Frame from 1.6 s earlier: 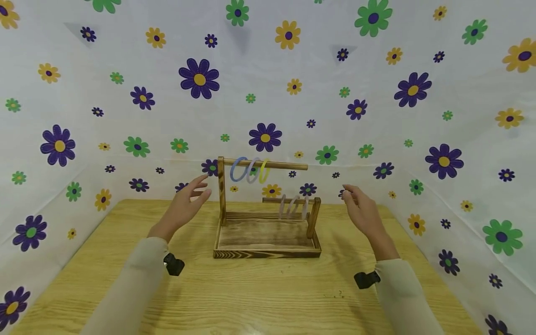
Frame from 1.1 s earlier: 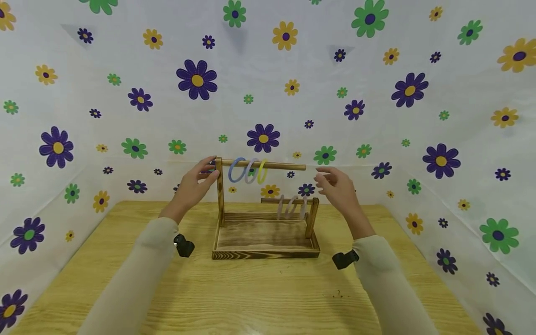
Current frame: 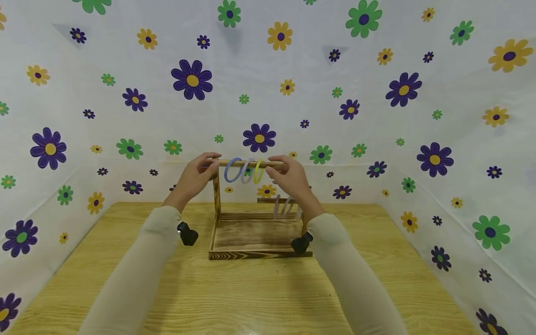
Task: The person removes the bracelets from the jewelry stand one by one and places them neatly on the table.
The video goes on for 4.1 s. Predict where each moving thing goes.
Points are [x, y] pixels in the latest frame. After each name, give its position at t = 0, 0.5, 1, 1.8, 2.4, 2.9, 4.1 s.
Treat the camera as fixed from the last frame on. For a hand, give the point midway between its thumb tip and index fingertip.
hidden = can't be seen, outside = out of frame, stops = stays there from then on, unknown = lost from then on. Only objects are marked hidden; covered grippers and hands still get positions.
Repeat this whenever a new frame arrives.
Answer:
yellow bracelet: [257, 172] [257, 172] [258, 173] [263, 174] [265, 173] [268, 173] [277, 174]
right hand: [269, 164] [259, 164] [256, 165] [265, 165] [270, 165] [273, 165] [282, 165]

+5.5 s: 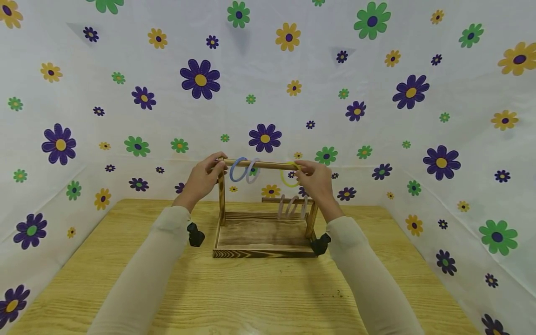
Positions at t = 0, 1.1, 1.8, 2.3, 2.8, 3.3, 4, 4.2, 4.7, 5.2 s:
yellow bracelet: [291, 174] [296, 175] [298, 176] [301, 176] [304, 176] [308, 177] [316, 178] [318, 180] [323, 182] [327, 187]
right hand: [296, 167] [303, 166] [305, 166] [308, 166] [313, 167] [316, 168] [323, 170] [325, 171] [329, 173] [334, 178]

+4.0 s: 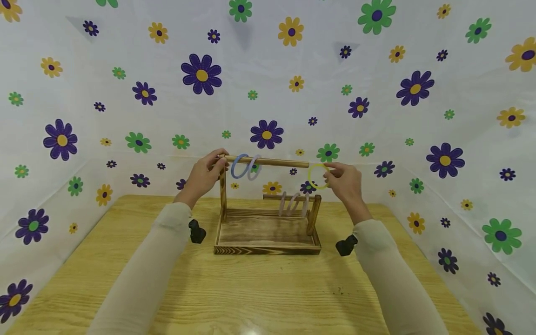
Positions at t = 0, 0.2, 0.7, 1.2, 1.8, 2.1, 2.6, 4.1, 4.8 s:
yellow bracelet: [318, 176] [320, 177] [325, 179] [329, 184] [330, 191] [330, 194] [331, 200] [333, 216] [331, 222]
right hand: [325, 168] [327, 168] [331, 171] [336, 176] [338, 182] [338, 186] [340, 192] [341, 206] [340, 211]

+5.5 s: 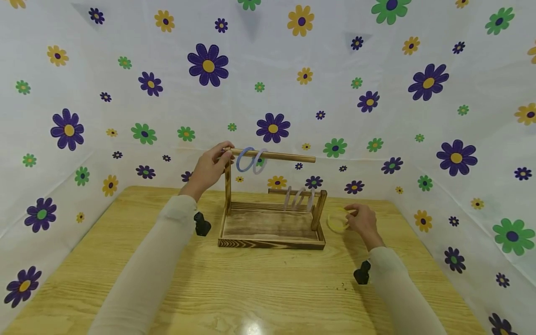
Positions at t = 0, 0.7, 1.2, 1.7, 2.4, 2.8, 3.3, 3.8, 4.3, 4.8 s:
right hand: [345, 211] [347, 213] [347, 215] [347, 217] [348, 218] [349, 220] [349, 222] stops

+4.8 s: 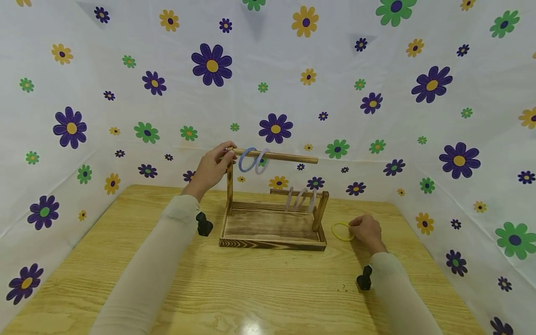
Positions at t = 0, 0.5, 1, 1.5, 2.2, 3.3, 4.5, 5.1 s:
right hand: [349, 225] [350, 224] [354, 202] [346, 178] [323, 170] [287, 170] [266, 169] [261, 168]

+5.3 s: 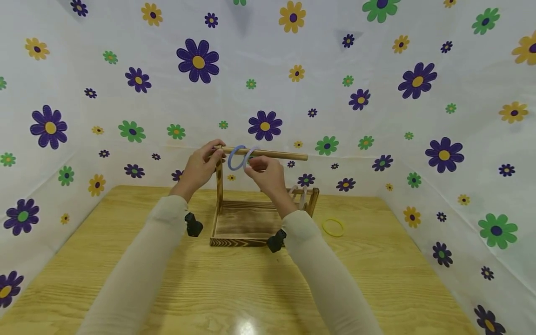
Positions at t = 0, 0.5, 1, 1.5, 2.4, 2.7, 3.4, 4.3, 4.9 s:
pale lavender bracelet: [249, 159] [249, 159] [249, 160] [251, 160] [258, 160] [261, 161] [273, 161] [294, 162] [304, 162]
right hand: [249, 166] [247, 167] [246, 169] [246, 169] [254, 167] [258, 167] [268, 167] [289, 166] [305, 166]

